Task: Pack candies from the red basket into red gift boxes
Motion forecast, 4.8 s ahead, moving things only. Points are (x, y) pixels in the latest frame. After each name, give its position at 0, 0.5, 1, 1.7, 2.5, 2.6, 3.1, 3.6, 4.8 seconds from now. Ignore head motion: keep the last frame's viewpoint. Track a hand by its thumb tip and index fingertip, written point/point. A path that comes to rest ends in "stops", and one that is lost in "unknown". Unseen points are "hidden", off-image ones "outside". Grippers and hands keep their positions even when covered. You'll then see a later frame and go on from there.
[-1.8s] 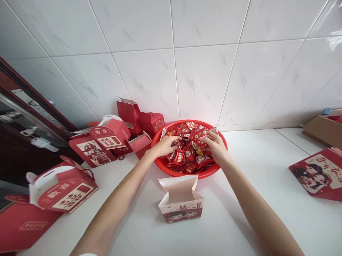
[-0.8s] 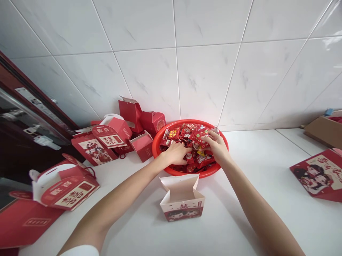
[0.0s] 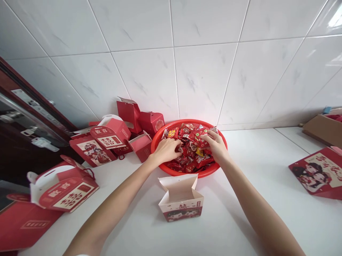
bunch of red candy packets with green dots: (200, 134) (201, 134) (195, 135) (194, 136) (210, 125) (210, 124) (208, 127) (205, 130) (199, 134)
left hand: (179, 152)/(179, 151) (176, 150)/(180, 150) (179, 143)/(178, 139) (182, 144)/(183, 135) (184, 165)/(184, 162) (181, 160)/(181, 159) (174, 143)/(177, 142) (190, 168)/(190, 167) (182, 145)/(175, 144)
right hand: (198, 135)/(201, 136) (199, 135)/(200, 136) (195, 138)/(194, 136) (195, 141)/(194, 130) (211, 128)/(211, 123) (211, 127)/(212, 122) (208, 128)/(209, 124) (204, 131)/(204, 127) (198, 135)/(197, 132)

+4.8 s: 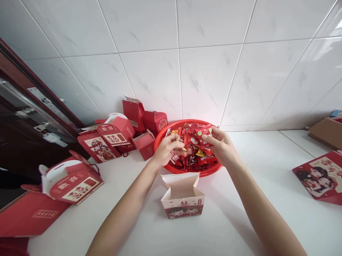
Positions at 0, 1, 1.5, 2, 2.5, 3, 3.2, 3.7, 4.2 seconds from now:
bunch of red candy packets with green dots: (202, 134) (181, 158) (178, 192) hidden hidden hidden hidden hidden hidden
handful of small red wrapped candies: (179, 148) (167, 158) (174, 225) (173, 255) (174, 218) (157, 200) (158, 211) (154, 220) (159, 195)
dark red candy packet: hidden hidden (180, 231) outside (181, 210) (184, 170) (176, 186) (174, 192) hidden
left hand: (184, 144)/(178, 143) (176, 152)/(178, 159) (178, 242)/(176, 248) outside (183, 226)/(175, 237) (173, 204)/(168, 214) (166, 215)/(156, 233) (158, 225)/(147, 244) (170, 192)/(176, 194)
right hand: (201, 135)/(200, 131) (183, 164)/(181, 149) (182, 193)/(172, 197) unknown

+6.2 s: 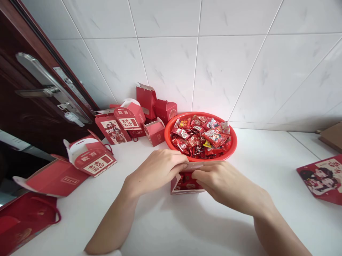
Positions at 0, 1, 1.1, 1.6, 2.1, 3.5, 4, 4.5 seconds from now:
red and cream gift box with cartoon couple: (187, 181) (197, 187) (197, 186) (198, 179) (197, 185) hidden outside outside
left hand: (186, 161)/(183, 174) (194, 175)/(181, 187) (193, 174)/(184, 185) (191, 165)/(190, 165) (190, 153)/(191, 153) (178, 149)/(180, 149) (135, 130)/(138, 128) (96, 155)/(99, 152)
right hand: (206, 176)/(206, 190) (212, 195)/(215, 166) (209, 193)/(208, 168) (208, 167)/(213, 174) (219, 163)/(207, 159) unknown

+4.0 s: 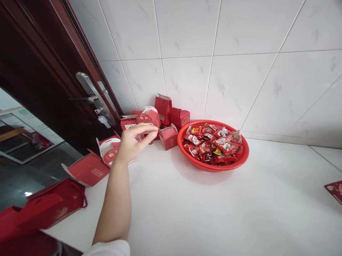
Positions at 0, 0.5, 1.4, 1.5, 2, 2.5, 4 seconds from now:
red gift box with rope handles and double happiness label: (110, 151) (116, 154) (196, 197) (200, 202) (202, 203) (202, 206) (202, 199)
left hand: (157, 132)/(158, 131) (121, 152)/(123, 150) (188, 196)/(190, 219) (187, 200)/(189, 220) (189, 187)/(195, 190) (187, 213)/(193, 192) (197, 159)/(198, 160)

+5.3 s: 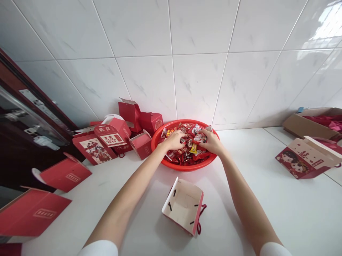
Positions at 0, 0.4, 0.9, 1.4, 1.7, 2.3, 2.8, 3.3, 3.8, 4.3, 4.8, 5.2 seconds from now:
bunch of red and white candy packets: (200, 137) (201, 137) (197, 136) (198, 136) (198, 135) (195, 140) (197, 139) (194, 135) (187, 135) (186, 138) (184, 140) (195, 136)
left hand: (183, 144)/(188, 138) (188, 135)/(188, 137) (189, 133)/(191, 133) (180, 152)/(175, 153) (185, 151)/(176, 153) (180, 136)/(181, 136) (177, 135)/(177, 136) (179, 135)/(175, 137) (182, 139)/(179, 132) (184, 142)/(180, 133) (183, 143)/(180, 134) (161, 138)/(163, 134)
right hand: (200, 143)/(196, 133) (197, 140)/(196, 133) (193, 135)/(198, 136) (194, 135)/(199, 136) (195, 134)/(201, 135) (185, 143)/(188, 138) (188, 138)/(191, 139) (190, 132)/(189, 132) (187, 134)/(189, 135) (185, 137)/(187, 136) (182, 139)/(187, 137) (190, 132)/(194, 134)

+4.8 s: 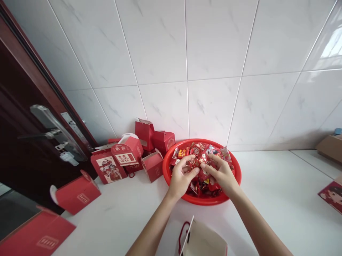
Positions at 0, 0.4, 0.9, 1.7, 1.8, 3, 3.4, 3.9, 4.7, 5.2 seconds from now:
bunch of red and white candy packets: (201, 165) (212, 160) (213, 160) (213, 158) (213, 159) (213, 160) (213, 160) (208, 164) (208, 167) (203, 172)
left hand: (199, 168)/(196, 157) (175, 159)/(177, 155) (175, 164)/(180, 157) (185, 161)/(181, 156) (185, 162)/(181, 156) (181, 176)/(186, 172) (183, 182)/(186, 177) (190, 158)/(187, 155) (200, 166)/(196, 157) (199, 161)/(197, 166)
right hand: (199, 165)/(203, 162) (207, 156)/(211, 158) (207, 158)/(212, 159) (207, 159)/(211, 159) (206, 159)/(211, 159) (207, 159)/(212, 159) (206, 160)/(211, 159) (202, 165)/(200, 155) (207, 160)/(214, 174) (198, 173)/(201, 174)

